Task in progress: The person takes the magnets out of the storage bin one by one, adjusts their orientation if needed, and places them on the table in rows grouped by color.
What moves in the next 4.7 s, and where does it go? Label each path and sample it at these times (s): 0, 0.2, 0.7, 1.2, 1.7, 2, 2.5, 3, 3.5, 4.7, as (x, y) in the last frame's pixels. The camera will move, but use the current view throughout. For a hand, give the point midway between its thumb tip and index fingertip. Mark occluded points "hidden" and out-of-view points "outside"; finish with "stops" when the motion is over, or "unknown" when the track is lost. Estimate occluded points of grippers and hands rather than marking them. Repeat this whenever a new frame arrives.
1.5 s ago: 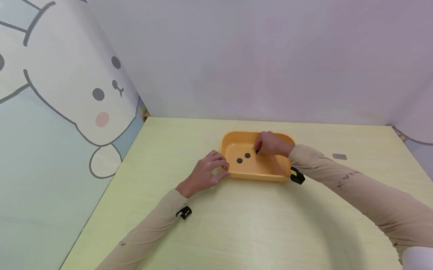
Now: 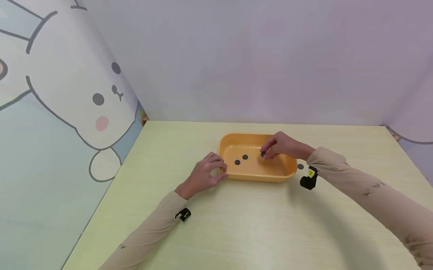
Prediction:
round black magnet: (263, 154) (265, 154) (274, 154) (283, 155) (290, 156) (296, 155) (303, 155) (313, 157) (320, 160) (328, 167)
right hand: (265, 155) (267, 155) (275, 154) (285, 155) (293, 157) (298, 156) (307, 157) (317, 158) (325, 160) (333, 169)

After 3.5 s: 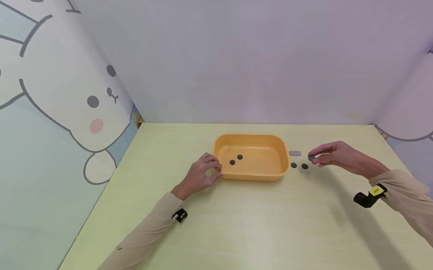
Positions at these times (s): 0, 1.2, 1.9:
round black magnet: (311, 158) (319, 165) (317, 166)
right hand: (316, 158) (324, 167) (322, 167)

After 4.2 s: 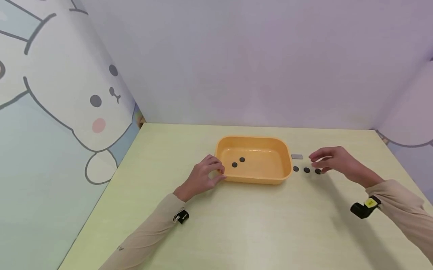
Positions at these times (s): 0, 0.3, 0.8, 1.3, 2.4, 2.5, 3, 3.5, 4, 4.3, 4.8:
right hand: (315, 162) (311, 160) (302, 157) (289, 156) (268, 153) (267, 153) (263, 153) (255, 152) (249, 153) (246, 154) (242, 158)

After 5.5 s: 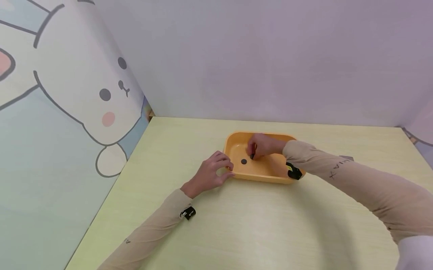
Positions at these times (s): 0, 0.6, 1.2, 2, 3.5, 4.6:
round black magnet: (252, 155) (254, 156) (259, 157) (269, 156) (302, 160) (320, 165)
right hand: (253, 158) (255, 156) (260, 157) (270, 157) (305, 161) (323, 167)

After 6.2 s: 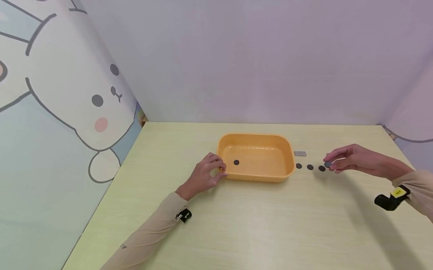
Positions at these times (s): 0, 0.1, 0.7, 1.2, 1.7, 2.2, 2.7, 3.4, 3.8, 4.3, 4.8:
round black magnet: (327, 164) (329, 164) (334, 166) (337, 166) (333, 166) stops
right hand: (333, 165) (334, 165) (339, 167) (342, 168) (338, 168) (337, 170) (337, 171) (338, 166) (335, 161) (328, 156) (323, 153)

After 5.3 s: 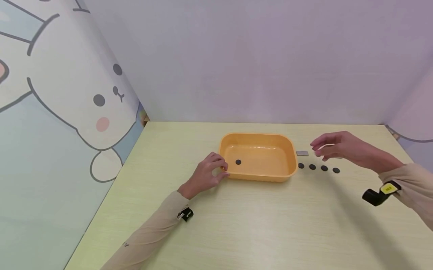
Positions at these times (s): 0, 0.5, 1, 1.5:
right hand: (318, 150) (309, 149) (297, 149) (285, 148)

